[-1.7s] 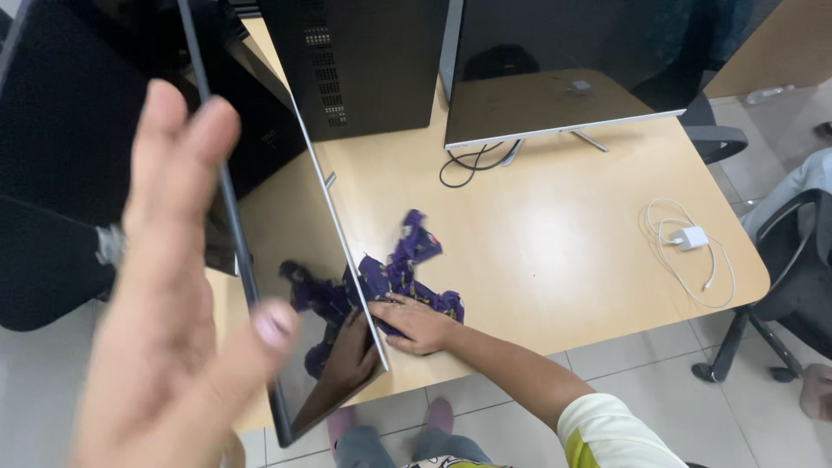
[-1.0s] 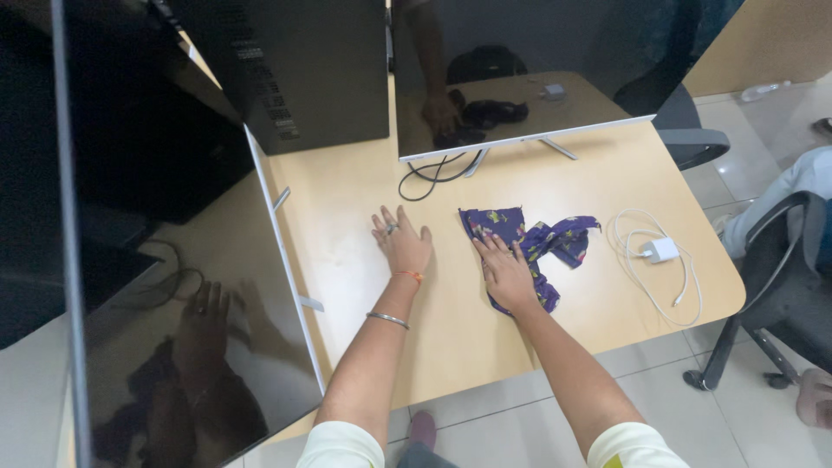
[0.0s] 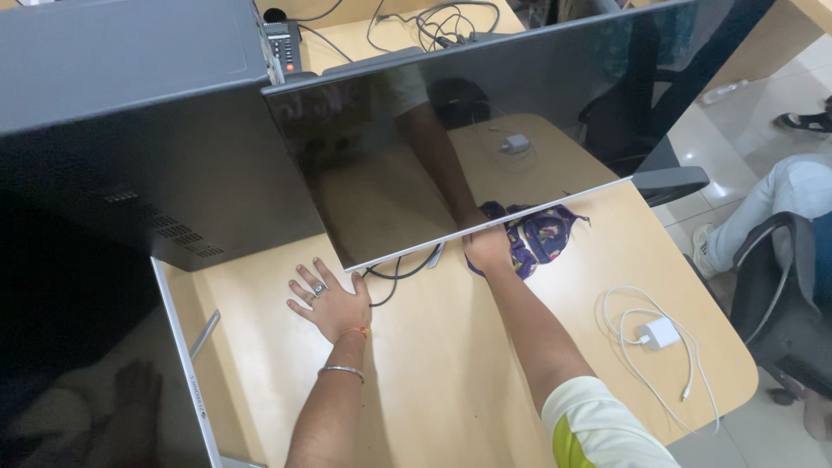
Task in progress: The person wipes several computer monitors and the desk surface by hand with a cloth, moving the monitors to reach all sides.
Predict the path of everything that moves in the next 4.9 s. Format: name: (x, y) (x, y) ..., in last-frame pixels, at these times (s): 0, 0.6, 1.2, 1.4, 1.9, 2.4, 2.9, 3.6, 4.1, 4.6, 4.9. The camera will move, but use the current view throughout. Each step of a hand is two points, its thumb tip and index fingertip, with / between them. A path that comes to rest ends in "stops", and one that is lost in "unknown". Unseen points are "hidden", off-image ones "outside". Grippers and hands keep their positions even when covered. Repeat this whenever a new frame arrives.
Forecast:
purple patterned cloth: (530, 238) (532, 284) (635, 331) (618, 329) (461, 318) (453, 295) (495, 284) (550, 288) (551, 285) (542, 288) (506, 294)
white charger with cable: (658, 334) (658, 334) (680, 369) (663, 362) (501, 317) (487, 317) (458, 276) (462, 273) (437, 306) (343, 331) (341, 328)
left hand: (355, 275)/(313, 260) (354, 282)/(310, 266) (347, 284)/(306, 268) (347, 285)/(305, 270) (351, 287)/(309, 272) (355, 286)/(312, 265) (369, 282)/(335, 257) (502, 336)/(501, 281) (458, 321)/(462, 300) (360, 345)/(344, 328) (357, 342)/(335, 330)
right hand: (466, 227)/(470, 218) (485, 282)/(479, 260) (616, 319)/(642, 309) (584, 326)/(619, 314) (436, 333)/(442, 313) (437, 289)/(448, 276) (537, 260)/(515, 252) (545, 284)/(568, 273) (545, 278)/(567, 270) (544, 275)/(563, 270) (503, 281)/(520, 274)

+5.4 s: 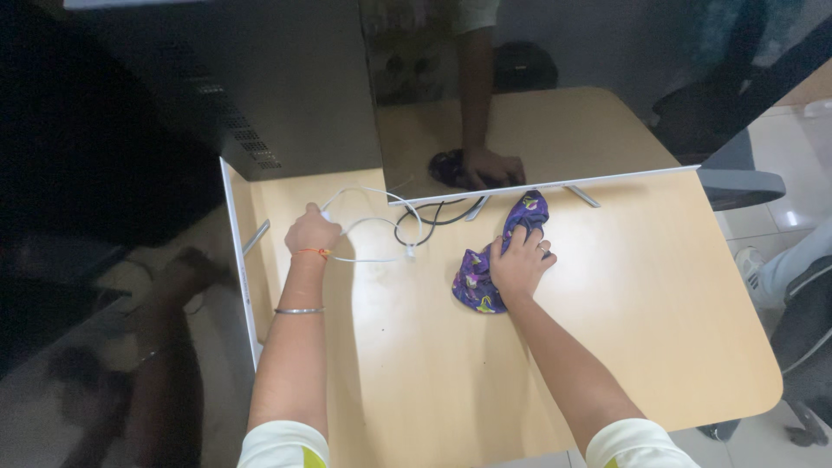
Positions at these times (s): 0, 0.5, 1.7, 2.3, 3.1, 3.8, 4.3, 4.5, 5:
purple patterned cloth: (499, 256) (492, 258) (489, 254) (483, 266) (561, 273) (603, 238) (555, 212) (556, 214) (668, 251)
white charger with cable: (328, 218) (371, 227) hidden hidden hidden hidden hidden hidden hidden
left hand: (331, 227)/(315, 213) (408, 148)/(416, 161) (411, 121)/(426, 125) (382, 193)/(392, 188) (508, 244)/(513, 232) (525, 231)/(506, 198) (529, 230)/(503, 204) (528, 230)/(505, 204) (521, 233)/(502, 199)
right hand: (498, 241)/(517, 236) (494, 241)/(514, 235) (504, 237)/(520, 224) (468, 254)/(499, 238) (553, 285)/(568, 252) (597, 217)/(595, 197) (556, 158)/(562, 153) (563, 163)/(568, 156) (665, 235)/(699, 223)

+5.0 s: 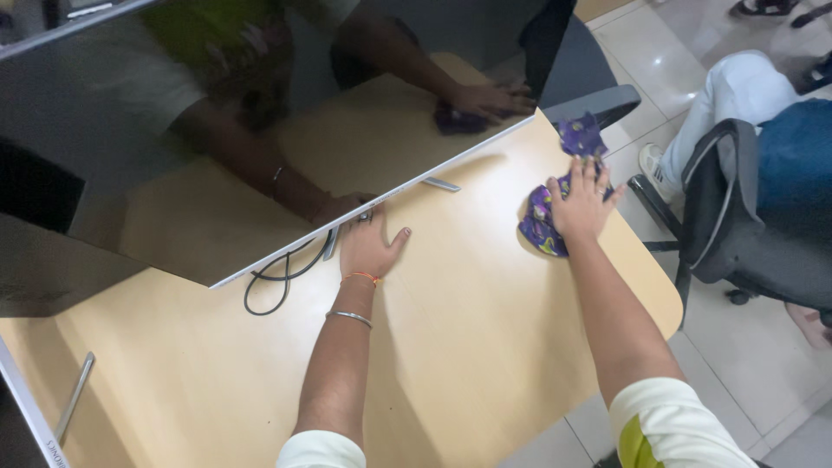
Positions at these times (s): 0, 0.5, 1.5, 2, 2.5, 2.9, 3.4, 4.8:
purple patterned cloth: (559, 195) (603, 291) (405, 285) (505, 248) (402, 296) (656, 362) (410, 199) outside
left hand: (407, 231)/(379, 199) (360, 274)/(361, 270) (299, 294)/(279, 272) (303, 295)/(282, 271) (300, 297)/(282, 275) (325, 311)/(327, 294) (215, 85)/(174, 45) (184, 57)/(185, 74)
right hand: (550, 182)/(578, 158) (581, 275)/(616, 263) (378, 306)/(391, 272) (494, 247)/(517, 227) (409, 301)/(405, 274) (679, 323)/(702, 330) (430, 215)/(442, 169) outside

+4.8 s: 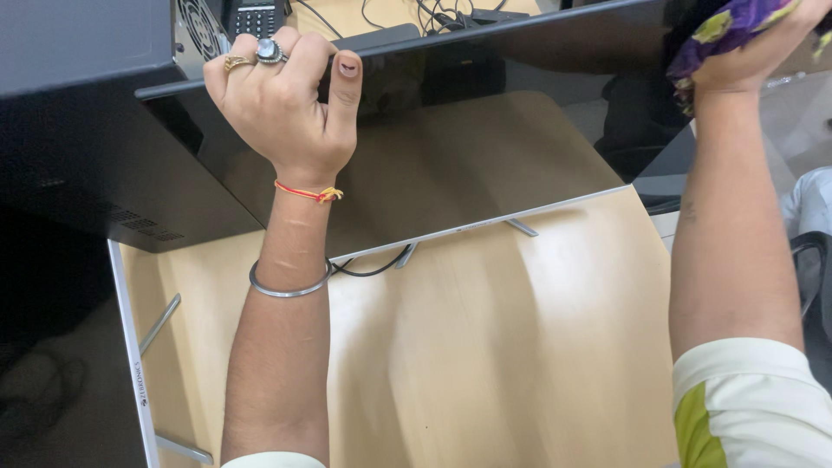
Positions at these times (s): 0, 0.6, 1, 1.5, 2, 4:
purple patterned cloth: (728, 32) (397, 54) (558, 28) (659, 118) (628, 118) (403, 85)
left hand: (345, 54)/(328, 69) (312, 37)/(312, 58) (325, 40)/(306, 71) (324, 42)/(301, 81) (318, 42)/(294, 79) (348, 58)/(325, 22)
right hand: (759, 1)/outside (357, 81)/(383, 13) (524, 39)/outside (628, 114)/(669, 96) (578, 106)/(624, 92) unknown

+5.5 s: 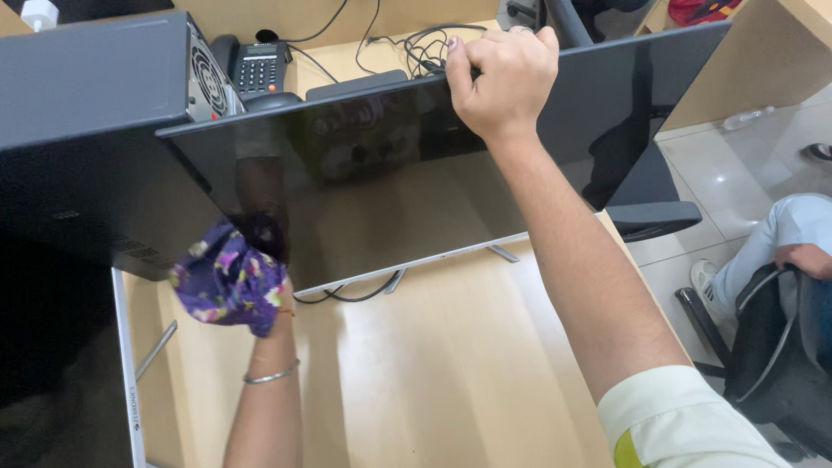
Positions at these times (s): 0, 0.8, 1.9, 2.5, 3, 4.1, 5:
purple patterned cloth: (231, 279) (326, 318) (455, 231) (321, 188) (441, 259) (496, 243) (366, 223)
left hand: (268, 235)/(254, 233) (312, 292)/(325, 290) (379, 155)/(352, 108) (316, 74)/(302, 119) (320, 90)/(299, 119) stops
right hand: (457, 44)/(467, 73) (464, 44)/(472, 70) (460, 213)/(495, 186) (324, 162)/(341, 131) (447, 241)/(456, 218) (514, 221)/(522, 197) (350, 207)/(318, 191)

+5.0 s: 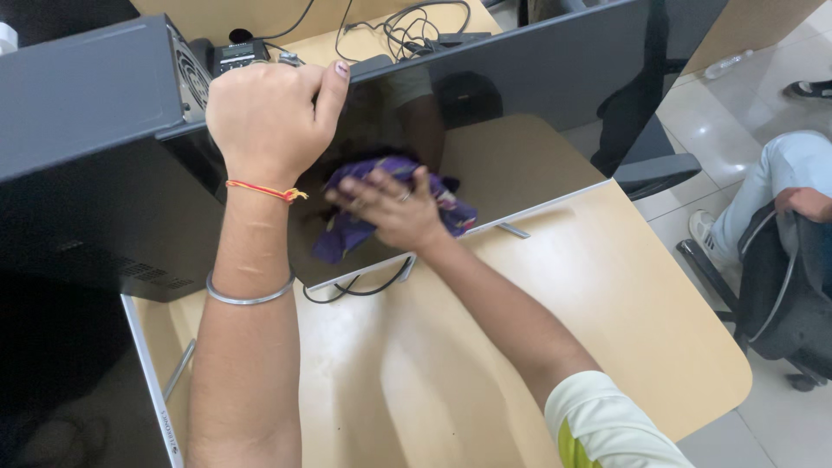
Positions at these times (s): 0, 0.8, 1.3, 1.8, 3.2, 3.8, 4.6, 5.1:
purple patterned cloth: (387, 208) (555, 190) (371, 251) (500, 221) (595, 155) (639, 57) (604, 96) (412, 219)
left hand: (335, 62)/(313, 100) (320, 73)/(298, 113) (306, 70)/(292, 109) (304, 80)/(304, 80) (317, 83)/(307, 98) (308, 82)/(300, 101) (320, 83)/(309, 98) (326, 79)/(316, 89)
right hand: (368, 194)/(336, 181) (553, 177)/(588, 162) (346, 252)/(303, 246) (469, 243)/(447, 235) (588, 142)/(636, 134) (628, 59)/(683, 8) (589, 110)/(630, 69) (402, 248)/(364, 245)

